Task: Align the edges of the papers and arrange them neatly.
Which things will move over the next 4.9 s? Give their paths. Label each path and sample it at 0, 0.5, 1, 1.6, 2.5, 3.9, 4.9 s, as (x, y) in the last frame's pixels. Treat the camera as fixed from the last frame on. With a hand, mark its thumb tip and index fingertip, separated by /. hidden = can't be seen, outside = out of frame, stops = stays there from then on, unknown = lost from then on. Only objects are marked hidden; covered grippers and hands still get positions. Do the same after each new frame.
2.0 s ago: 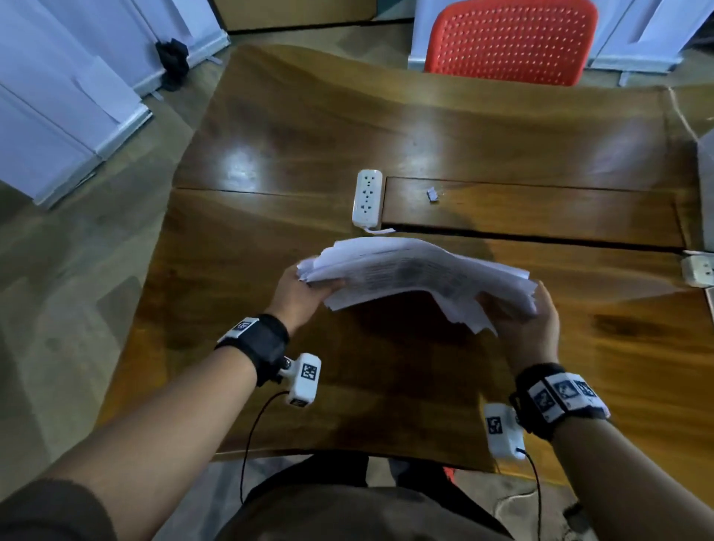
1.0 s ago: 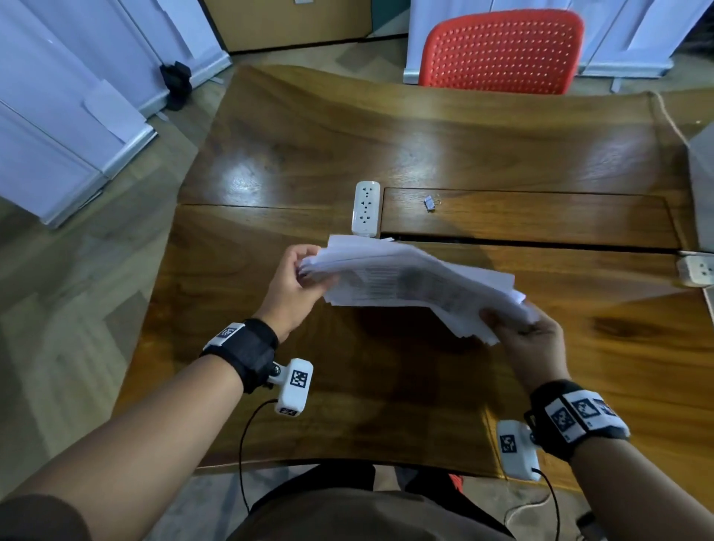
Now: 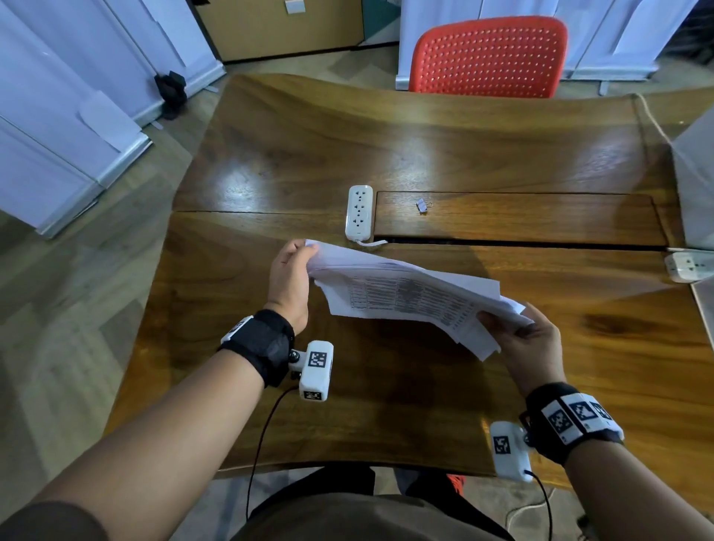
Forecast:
stack of printed white papers: (411, 293) (405, 291) (416, 308) (434, 227) (410, 247) (400, 236) (435, 261)
left hand: (316, 247)/(320, 252) (316, 257)/(322, 252) (404, 307)/(429, 269) (381, 253)/(378, 225) (391, 245)/(369, 217) (570, 316)/(606, 219) (392, 268)/(387, 238)
right hand: (481, 319)/(489, 311) (462, 316)/(469, 302) (464, 322)/(465, 314) (474, 256)/(483, 236) (437, 257)/(447, 248) (443, 284)/(447, 271) (455, 288)/(497, 271)

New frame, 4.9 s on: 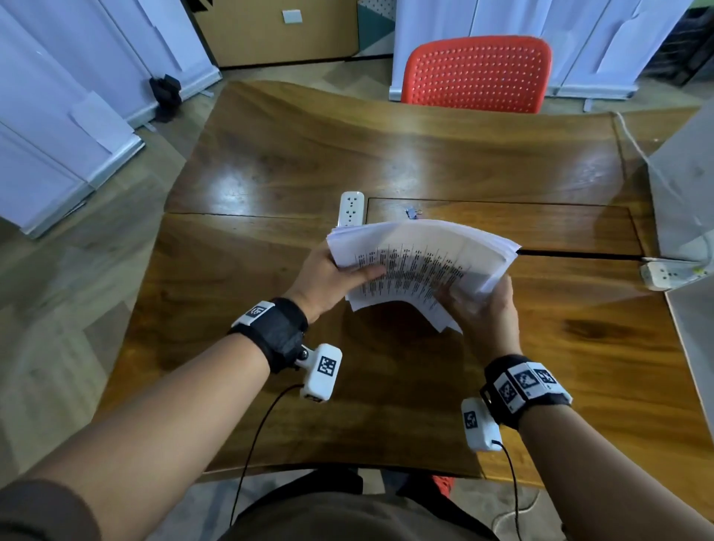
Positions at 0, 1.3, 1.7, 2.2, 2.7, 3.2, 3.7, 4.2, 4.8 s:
stack of printed white papers: (422, 264) (407, 257) (409, 259) (399, 250) (414, 263) (412, 297) (397, 279) (409, 257) (394, 276)
left hand: (380, 271)/(375, 242) (375, 260)/(370, 230) (372, 260)/(370, 235) (379, 250)/(367, 218) (377, 258)/(361, 262) (313, 282)/(320, 271) (337, 280)/(325, 265) (328, 243)/(330, 237) (320, 244)/(325, 255)
right hand: (441, 291)/(481, 275) (447, 320)/(451, 316) (435, 313)/(472, 295) (440, 265)/(445, 280) (452, 263)/(499, 180) (481, 292)/(480, 278) (456, 307)/(452, 289) (483, 265)/(487, 255) (453, 302)/(457, 288)

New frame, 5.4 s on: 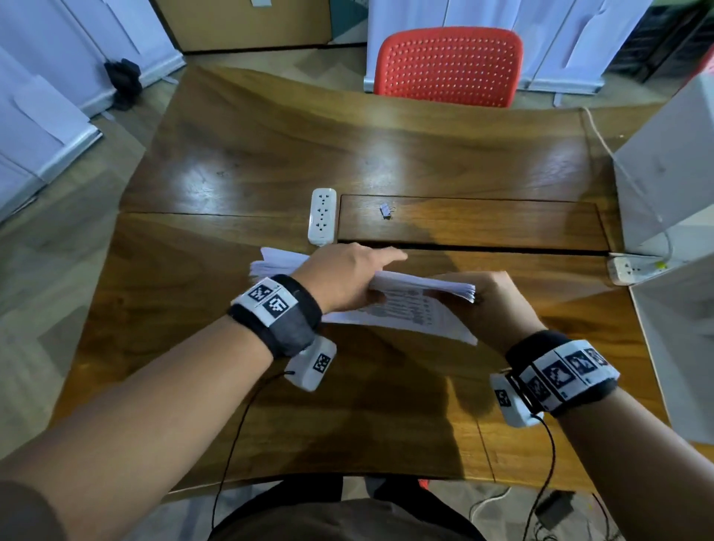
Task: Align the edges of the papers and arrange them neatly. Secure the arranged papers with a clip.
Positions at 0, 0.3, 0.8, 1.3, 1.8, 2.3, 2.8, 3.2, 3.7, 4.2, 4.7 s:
stack of printed white papers: (385, 296) (413, 275) (391, 249) (385, 260) (395, 254) (321, 304) (293, 323) (297, 278) (352, 270) (368, 306) (370, 338)
small pale blue binder clip: (385, 210) (385, 210) (385, 210) (385, 210) (385, 210) (385, 210) (383, 210) (395, 190) (412, 183) (457, 220) (413, 215)
left hand: (383, 296)/(405, 259) (384, 275)/(361, 275) (372, 273)/(366, 253) (359, 250)/(349, 209) (360, 235)/(363, 215) (302, 240)/(302, 222) (276, 268)/(279, 257) (276, 246)/(277, 227) (334, 232)/(333, 211) (358, 254)/(344, 232) (336, 259)/(342, 231)
right hand: (433, 290)/(428, 294) (466, 280)/(472, 268) (422, 272)/(428, 265) (411, 274)/(423, 249) (420, 258)/(422, 245) (412, 197)/(405, 234) (387, 204)/(393, 208) (394, 195)/(406, 188) (424, 201)/(424, 162) (465, 236)/(480, 237) (424, 250)/(442, 179)

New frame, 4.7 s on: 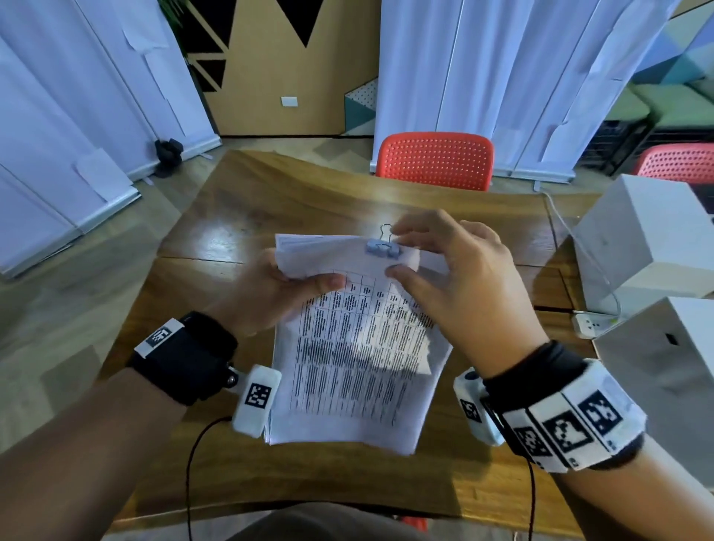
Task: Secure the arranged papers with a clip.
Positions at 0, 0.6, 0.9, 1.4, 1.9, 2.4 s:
stack of printed white papers: (357, 340) (353, 344) (346, 338) (350, 353) (370, 350) (355, 382)
small pale blue binder clip: (383, 248) (375, 252) (376, 269) (375, 248) (381, 253) (358, 314)
left hand: (337, 281)/(341, 264) (331, 286)/(336, 261) (334, 289)/(338, 270) (333, 282)/(338, 260) (334, 346)/(327, 326) (323, 398)/(311, 381)
right hand: (390, 270)/(399, 229) (385, 245)/(416, 273) (369, 280)/(384, 282) (445, 263)/(445, 260) (406, 356)/(400, 354) (384, 411)/(393, 400)

